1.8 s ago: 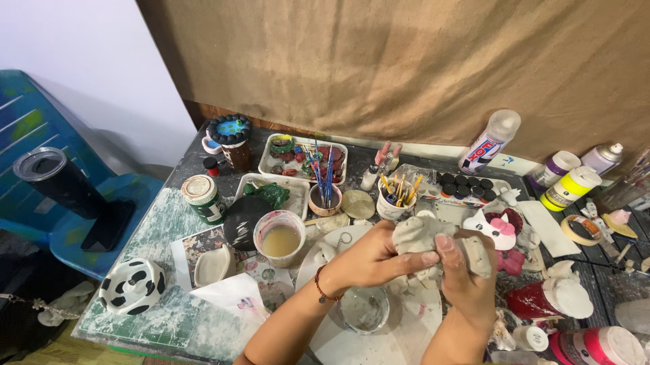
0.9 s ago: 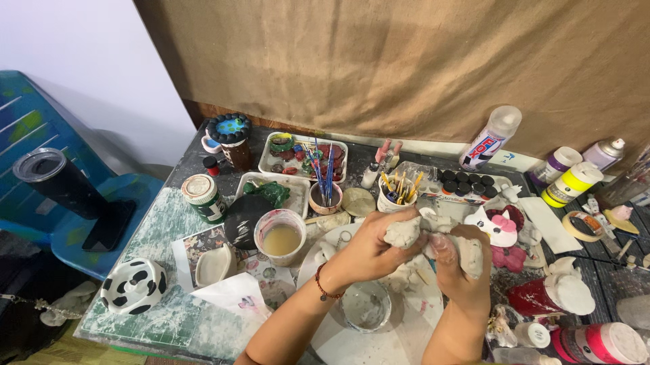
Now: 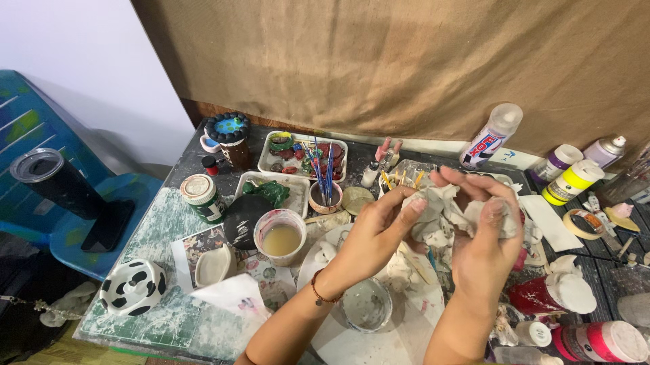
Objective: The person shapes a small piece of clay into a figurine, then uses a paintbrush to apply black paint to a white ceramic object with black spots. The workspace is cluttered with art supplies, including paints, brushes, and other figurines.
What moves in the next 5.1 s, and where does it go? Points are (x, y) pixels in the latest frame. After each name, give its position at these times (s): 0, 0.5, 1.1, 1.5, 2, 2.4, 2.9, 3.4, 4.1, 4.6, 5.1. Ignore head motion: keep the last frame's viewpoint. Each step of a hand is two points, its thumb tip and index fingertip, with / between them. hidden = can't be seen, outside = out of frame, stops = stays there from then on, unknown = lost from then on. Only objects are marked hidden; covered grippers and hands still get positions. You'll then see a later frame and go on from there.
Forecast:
lump of pale gray clay: (442, 210) (438, 199) (436, 198) (422, 201) (404, 199) (413, 217) (407, 184) (409, 198) (405, 199) (422, 197) (403, 208)
left hand: (420, 206)/(425, 208) (415, 197)/(435, 200) (411, 196)/(429, 196) (432, 216)/(434, 192) (407, 216)/(410, 191) (420, 235)/(412, 199) (408, 193)/(418, 177) (422, 205)/(424, 191) (402, 193)/(431, 180) (399, 184)/(421, 161) (386, 186)/(399, 192)
right hand: (496, 203)/(472, 180) (581, 231)/(533, 219) (471, 208)/(461, 188) (439, 196)/(426, 176) (453, 236)/(457, 221) (377, 316)/(376, 299) (452, 236)/(458, 233) (437, 210)/(430, 182) (423, 225)/(442, 208) (459, 205)/(491, 199) (409, 214)/(422, 205)

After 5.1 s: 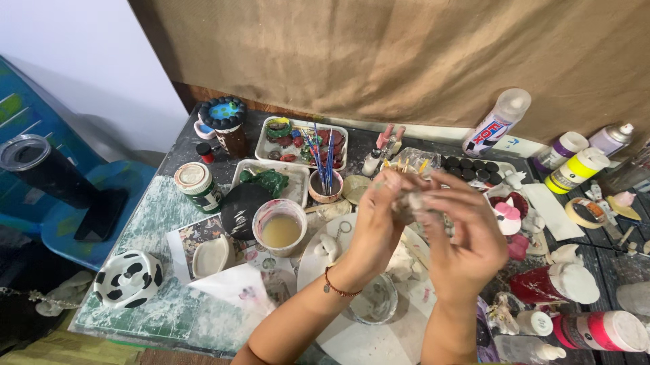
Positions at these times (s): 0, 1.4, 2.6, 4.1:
lump of pale gray clay: (410, 201) (408, 209) (418, 271) (366, 266)
left hand: (392, 177)/(405, 184) (439, 205)/(450, 190) (400, 239)/(394, 226) (365, 251)/(365, 261)
right hand: (418, 207)/(432, 198) (440, 241)/(433, 164) (421, 278)/(435, 252) (373, 262)/(378, 272)

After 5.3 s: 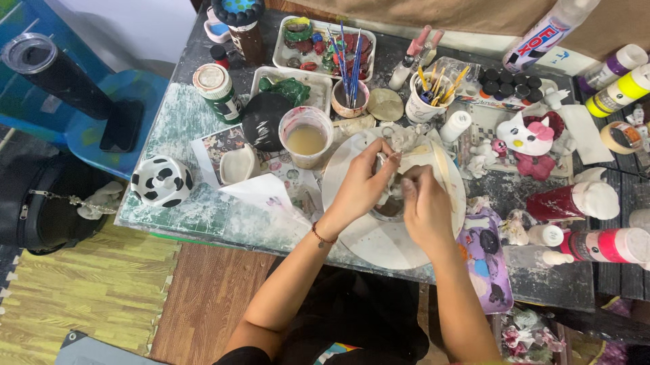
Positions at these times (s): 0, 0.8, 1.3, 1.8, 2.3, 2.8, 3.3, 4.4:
lump of pale gray clay: (392, 177) (398, 180) (395, 181) (396, 180) (406, 184) (406, 184) (402, 182) (400, 171)
left hand: (397, 158)/(392, 163) (387, 159)/(390, 157) (394, 171)/(390, 161) (393, 185)/(395, 159) (410, 169)/(400, 177) (402, 168)/(398, 175) (403, 162)/(398, 171) (395, 150)/(395, 159)
right hand: (404, 178)/(409, 177) (419, 199)/(424, 170) (409, 200)/(413, 188) (419, 185)/(416, 175) (412, 187)/(423, 177) (419, 177)/(420, 187) (411, 178)/(416, 187) (402, 196)/(402, 186)

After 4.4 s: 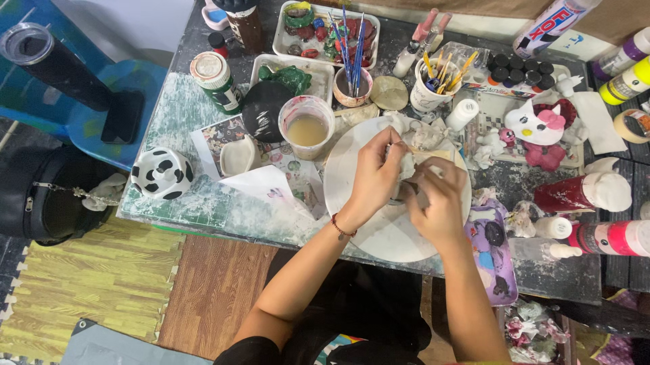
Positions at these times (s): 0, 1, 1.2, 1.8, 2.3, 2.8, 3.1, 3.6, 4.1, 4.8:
lump of pale gray clay: (405, 165) (412, 165) (413, 169) (409, 169) (398, 176) (419, 168) (423, 171) (410, 170) hidden hidden
small clear clay-stained cup: (399, 193) (399, 193) (399, 193) (400, 188) (401, 188) (403, 188) (416, 198) stops
left hand: (400, 144)/(400, 153) (406, 163)/(415, 145) (403, 174)/(413, 146) (410, 214)/(407, 148) (412, 215)/(379, 133) (415, 207)/(393, 162) (413, 173)/(418, 152) (405, 158)/(412, 161) (411, 151)/(412, 157) (414, 144)/(417, 147)
right hand: (407, 191)/(408, 181) (410, 188)/(427, 164) (416, 180)/(429, 152) (409, 184)/(419, 162) (413, 185)/(398, 163) (426, 181)/(436, 157) (440, 176)/(440, 162) (415, 156)/(420, 158) (416, 157)/(415, 163) (417, 152)/(418, 147)

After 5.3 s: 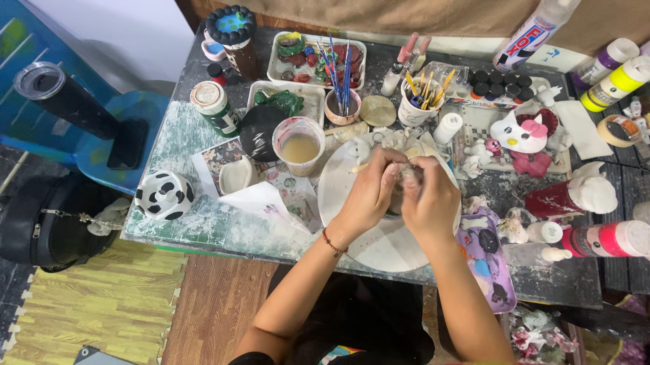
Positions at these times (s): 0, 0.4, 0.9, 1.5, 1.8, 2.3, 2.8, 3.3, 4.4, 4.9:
left hand: (393, 165)/(400, 162) (415, 202)/(409, 177) (411, 183)/(409, 163) (420, 185)/(412, 170) (415, 181)/(414, 167) (411, 174)/(408, 163) (416, 174)/(407, 151) (409, 179)/(407, 170) (419, 186)/(409, 180) (427, 187)/(420, 177)
right hand: (408, 173)/(416, 164) (430, 175)/(427, 165) (425, 181)/(432, 168) (424, 178)/(413, 179) (425, 178)/(408, 180) (421, 168)/(408, 172) (431, 166)/(427, 161) (421, 168)/(417, 173) (423, 173)/(414, 177) (432, 173)/(419, 179)

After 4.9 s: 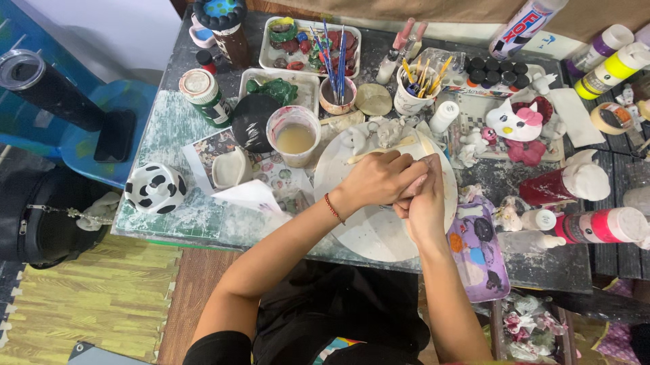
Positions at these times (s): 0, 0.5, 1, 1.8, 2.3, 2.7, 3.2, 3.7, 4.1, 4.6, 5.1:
lump of pale gray clay: hidden (396, 173) (385, 179) (356, 188) (255, 201) (268, 193) stops
small clear clay-stained cup: hidden (388, 189) (384, 188) (364, 196) (267, 202) (278, 197) stops
pink-stained plastic cup of murky water: (294, 135) (294, 135) (294, 135) (294, 135) (297, 131) (282, 152) (271, 164) (269, 166) (269, 164) (279, 166) (278, 166)
left hand: (424, 178)/(416, 168) (398, 215)/(389, 146) (396, 217)/(370, 141) (380, 226)/(358, 167) (292, 212)/(245, 182) (304, 207)/(251, 172) (300, 207)/(254, 177) (304, 209)/(251, 177) unknown
right hand: (429, 164)/(415, 170) (401, 166)/(417, 165) (387, 191)/(395, 170) (385, 189)/(382, 182) (312, 118)/(305, 113) (301, 136)/(288, 120) (292, 148)/(277, 130) (290, 150)/(274, 135) (290, 149)/(274, 132) (300, 152)/(282, 138) (302, 150)/(286, 135)

